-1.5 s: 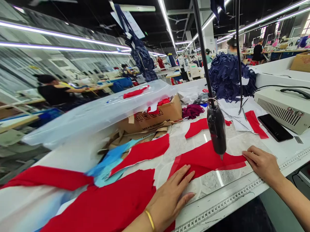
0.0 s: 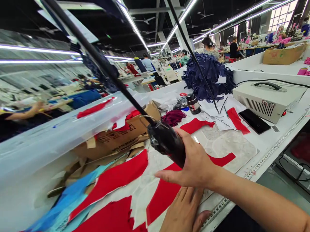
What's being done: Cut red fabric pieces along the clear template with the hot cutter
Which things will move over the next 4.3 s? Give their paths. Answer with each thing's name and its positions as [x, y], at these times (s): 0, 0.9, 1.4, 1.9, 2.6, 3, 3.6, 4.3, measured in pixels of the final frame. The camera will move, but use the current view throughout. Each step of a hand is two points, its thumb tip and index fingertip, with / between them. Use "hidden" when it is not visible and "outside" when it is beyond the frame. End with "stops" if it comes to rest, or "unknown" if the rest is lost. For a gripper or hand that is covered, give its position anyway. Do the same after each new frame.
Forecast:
black hot cutter: [170, 143] [235, 118] [238, 117] [239, 115] [213, 111] [213, 112] [218, 111] [192, 153]
left hand: [207, 210]/[206, 181] [250, 197]/[239, 165] [250, 195]/[240, 164] [222, 193]/[216, 165] [214, 185]/[206, 160] [214, 187]/[206, 161] [191, 201]/[191, 174] outside/[155, 215]
right hand: [154, 174]/[168, 130] [220, 127]/[230, 125] [221, 128]/[232, 126] [217, 123]/[227, 121] [186, 122]/[195, 116] [187, 122]/[196, 116] [188, 121]/[197, 115] [139, 183]/[149, 166]

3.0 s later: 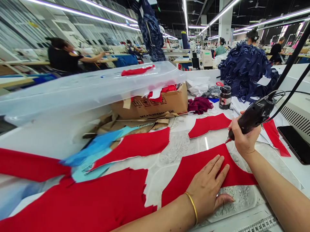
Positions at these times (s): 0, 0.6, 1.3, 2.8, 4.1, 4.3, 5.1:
black hot cutter: [254, 117] [264, 119] [211, 178] [158, 195] [199, 125] [196, 128] [177, 151]
left hand: [234, 203]/[228, 166] [210, 210]/[217, 179] [144, 213]/[167, 203] [150, 212]/[168, 200] [148, 213]/[169, 199] [145, 214]/[168, 198] [148, 218]/[170, 195]
right hand: [231, 118]/[240, 115] [237, 119]/[246, 115] [182, 179]/[197, 162] [135, 197]/[146, 176] [173, 132]/[186, 129] unknown

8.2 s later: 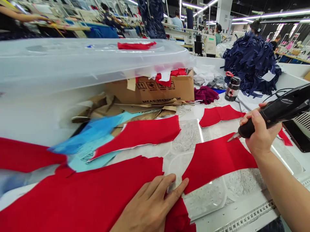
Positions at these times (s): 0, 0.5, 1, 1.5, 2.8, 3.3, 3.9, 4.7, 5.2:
black hot cutter: [276, 111] [254, 156] [259, 157] [278, 145] [290, 140] [302, 137] outside outside outside
left hand: [152, 203]/[188, 180] [160, 200]/[188, 181] [161, 199]/[189, 180] [158, 214]/[196, 187] [186, 184]/[215, 169] [194, 177]/[221, 167] [205, 170]/[228, 164] [230, 168]/[248, 161] [229, 167]/[249, 161]
right hand: [251, 110]/[261, 108] [217, 164]/[224, 150] [223, 160]/[233, 147] [235, 151]/[245, 142] [248, 144]/[260, 138] [264, 140]/[272, 137] [281, 136]/[288, 135] [297, 139]/[303, 134] [287, 139]/[296, 138]

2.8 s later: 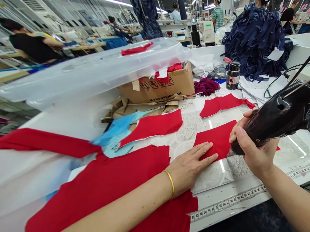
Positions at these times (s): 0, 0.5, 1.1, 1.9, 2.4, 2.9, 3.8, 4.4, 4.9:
black hot cutter: [274, 119] [292, 114] outside outside outside outside outside stops
red fabric piece with mesh layer: [219, 139] [219, 139] [219, 139] [219, 139] [219, 139] [219, 139] [224, 141] [149, 162] [100, 200]
left hand: [191, 168]/[217, 156] [198, 163]/[222, 154] [206, 156]/[228, 150] [231, 154]/[249, 148] [229, 154]/[250, 148] [228, 152]/[250, 147] [201, 150]/[191, 155] [103, 143]/[97, 141] [63, 200]/[79, 189]
right hand: [233, 127]/[244, 120] [252, 122]/[261, 119] [271, 117]/[280, 116] [290, 118]/[300, 113] [281, 120]/[292, 118] [295, 118]/[303, 120] [269, 142]/[270, 137] [203, 171]/[209, 166] [214, 158]/[219, 152]

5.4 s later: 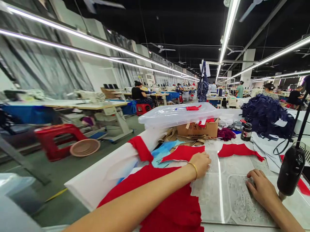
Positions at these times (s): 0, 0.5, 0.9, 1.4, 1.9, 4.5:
red fabric piece: [237, 151] [237, 151] [239, 151] [238, 151] [237, 151] [227, 231]
left hand: [209, 167]/[208, 165] [221, 157]/[219, 152] [221, 155]/[219, 151] [220, 153]/[218, 151] [221, 153]/[219, 150] [215, 185]/[220, 196]
right hand: [249, 179]/[247, 179] [252, 178]/[248, 172] [251, 180]/[247, 174] [252, 180]/[247, 174] [253, 180]/[249, 176] outside/[226, 226]

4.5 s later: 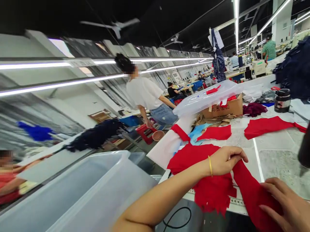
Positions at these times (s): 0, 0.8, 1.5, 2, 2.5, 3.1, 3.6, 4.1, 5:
red fabric piece: [254, 193] [271, 173] [270, 161] [273, 162] stops
sheer red mesh piece: [217, 133] [217, 133] [217, 133] [217, 133] [219, 131] [216, 133] [214, 133] [216, 135] [274, 194]
left hand: [239, 157]/[245, 166] [235, 151]/[238, 155] [235, 160]/[243, 159] [229, 139]/[229, 136] [225, 126]/[223, 124] [229, 128]/[228, 127] [229, 127]/[226, 131] [226, 133]/[223, 131] [245, 178]/[241, 182]
right hand: [262, 201]/[257, 189] outside outside outside unknown

